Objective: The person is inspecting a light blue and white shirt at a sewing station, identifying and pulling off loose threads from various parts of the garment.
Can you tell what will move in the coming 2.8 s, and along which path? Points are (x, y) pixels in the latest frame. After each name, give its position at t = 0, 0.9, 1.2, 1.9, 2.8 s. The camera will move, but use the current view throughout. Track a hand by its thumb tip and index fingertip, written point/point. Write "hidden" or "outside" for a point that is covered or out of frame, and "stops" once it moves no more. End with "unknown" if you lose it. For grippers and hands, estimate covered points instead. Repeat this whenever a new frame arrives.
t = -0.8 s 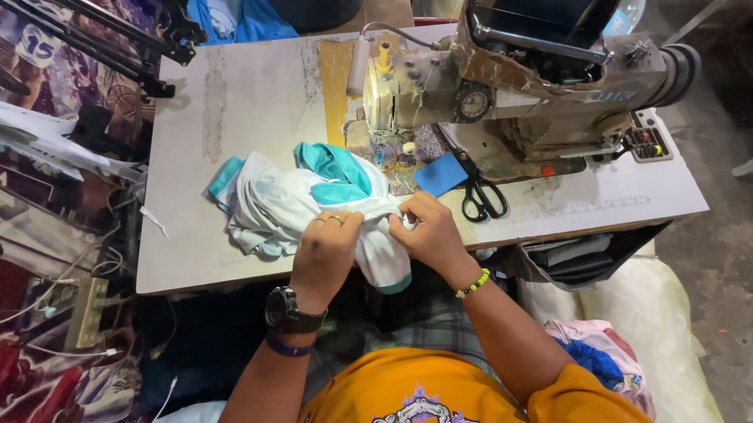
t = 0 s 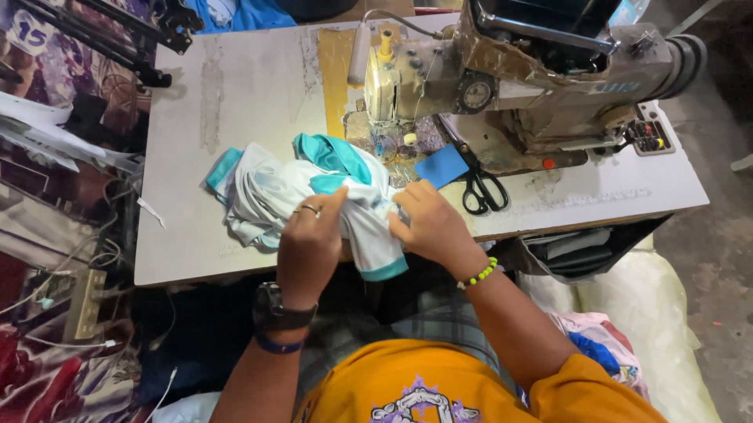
left hand: (331, 211)/(345, 190) (331, 182)/(340, 188) (361, 206)/(364, 200) (357, 211)/(351, 220) (353, 212)/(356, 202)
right hand: (388, 211)/(395, 207) (377, 210)/(384, 216) (382, 210)/(395, 223) (388, 208)/(396, 219) (378, 213)/(382, 193)

